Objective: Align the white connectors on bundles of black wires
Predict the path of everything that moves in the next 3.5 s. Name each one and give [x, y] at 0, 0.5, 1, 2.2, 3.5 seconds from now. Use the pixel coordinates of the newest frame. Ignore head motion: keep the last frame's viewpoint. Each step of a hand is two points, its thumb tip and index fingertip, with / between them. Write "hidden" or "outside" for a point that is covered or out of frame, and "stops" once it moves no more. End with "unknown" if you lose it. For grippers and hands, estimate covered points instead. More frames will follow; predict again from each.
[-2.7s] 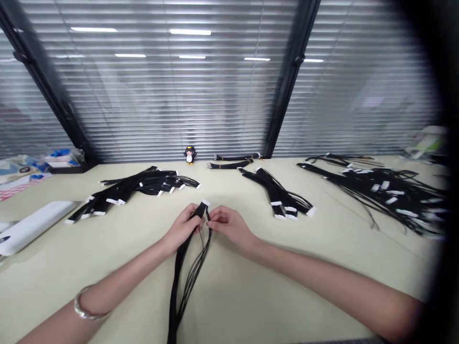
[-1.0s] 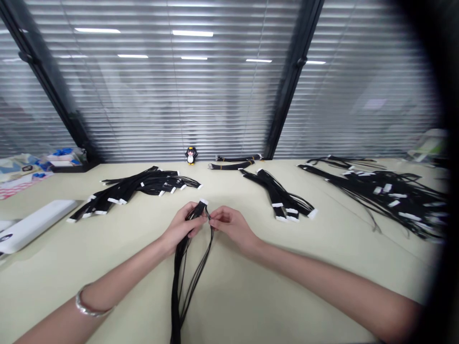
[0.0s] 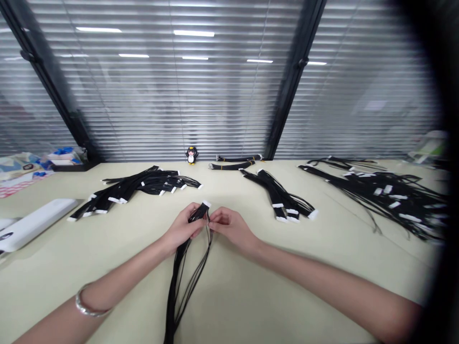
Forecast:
black wire bundle with white connectors: [186, 268] [187, 268] [184, 268] [184, 268] [188, 253]
left hand: [206, 221]/[205, 216] [202, 219]/[202, 215] [208, 220]/[205, 215] [208, 217]/[206, 219] [176, 199]/[178, 214]
right hand: [211, 224]/[212, 221] [212, 223]/[212, 219] [212, 223]/[213, 221] [212, 220]/[211, 222] [197, 267]/[187, 238]

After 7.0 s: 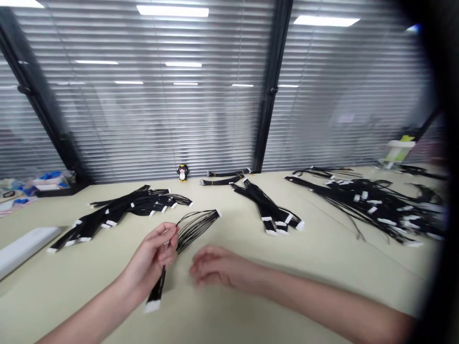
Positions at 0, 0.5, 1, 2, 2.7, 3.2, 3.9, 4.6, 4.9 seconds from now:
black wire bundle with white connectors: [176, 248] [186, 250] [206, 283] [220, 272] [220, 288] [221, 288] [211, 289] [207, 291] [207, 291]
left hand: [178, 231]/[174, 235] [191, 241]/[188, 246] [206, 233]/[206, 235] [203, 236]/[203, 238] [202, 241]/[204, 243] [200, 233]/[200, 238] [205, 237]/[203, 243] [203, 237]/[198, 234] [203, 236]/[199, 233]
right hand: [197, 270]/[192, 263] [216, 220]/[210, 222] [212, 222]/[203, 227] [205, 242]/[203, 240] [205, 246]/[203, 246] [207, 240]/[206, 237] stops

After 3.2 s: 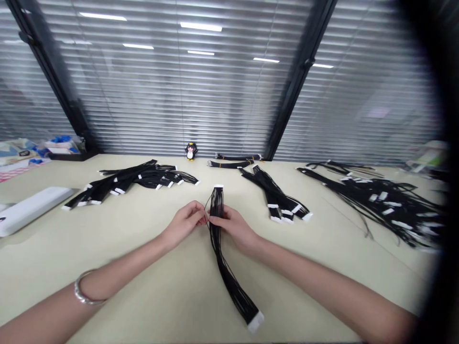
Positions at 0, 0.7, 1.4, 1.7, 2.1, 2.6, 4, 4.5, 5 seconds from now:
black wire bundle with white connectors: [221, 261] [212, 261] [208, 261] [207, 261] [210, 263] [204, 261] [204, 261] [210, 262] [204, 255]

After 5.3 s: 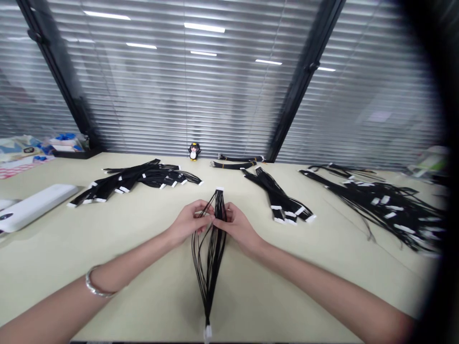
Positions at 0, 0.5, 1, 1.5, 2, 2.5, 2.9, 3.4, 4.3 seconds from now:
left hand: [215, 216]/[213, 212] [213, 216]/[211, 214] [211, 214]/[210, 210] [214, 218]/[214, 209] [206, 216]/[206, 215] [210, 207]/[210, 208] [211, 209]/[210, 211] [212, 210]/[211, 212] [215, 214]/[210, 214]
right hand: [215, 219]/[221, 214] [215, 219]/[223, 214] [218, 218]/[220, 213] [220, 214]/[222, 210] [218, 216]/[219, 214] [214, 223]/[216, 221] [215, 217]/[213, 220] [216, 216]/[213, 222] [221, 209]/[219, 217]

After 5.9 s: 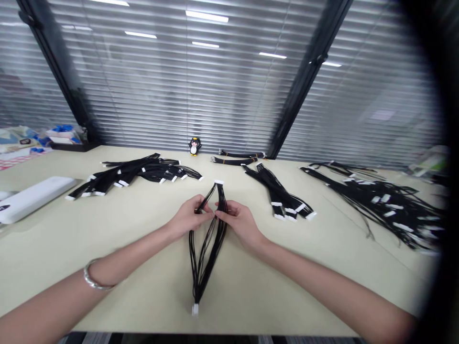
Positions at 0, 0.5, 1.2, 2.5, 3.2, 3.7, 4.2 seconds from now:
left hand: [215, 213]/[210, 210] [209, 214]/[208, 209] [206, 213]/[210, 209] [207, 210]/[211, 205] [211, 212]/[212, 207] [205, 209]/[207, 207] [212, 211]/[210, 206]

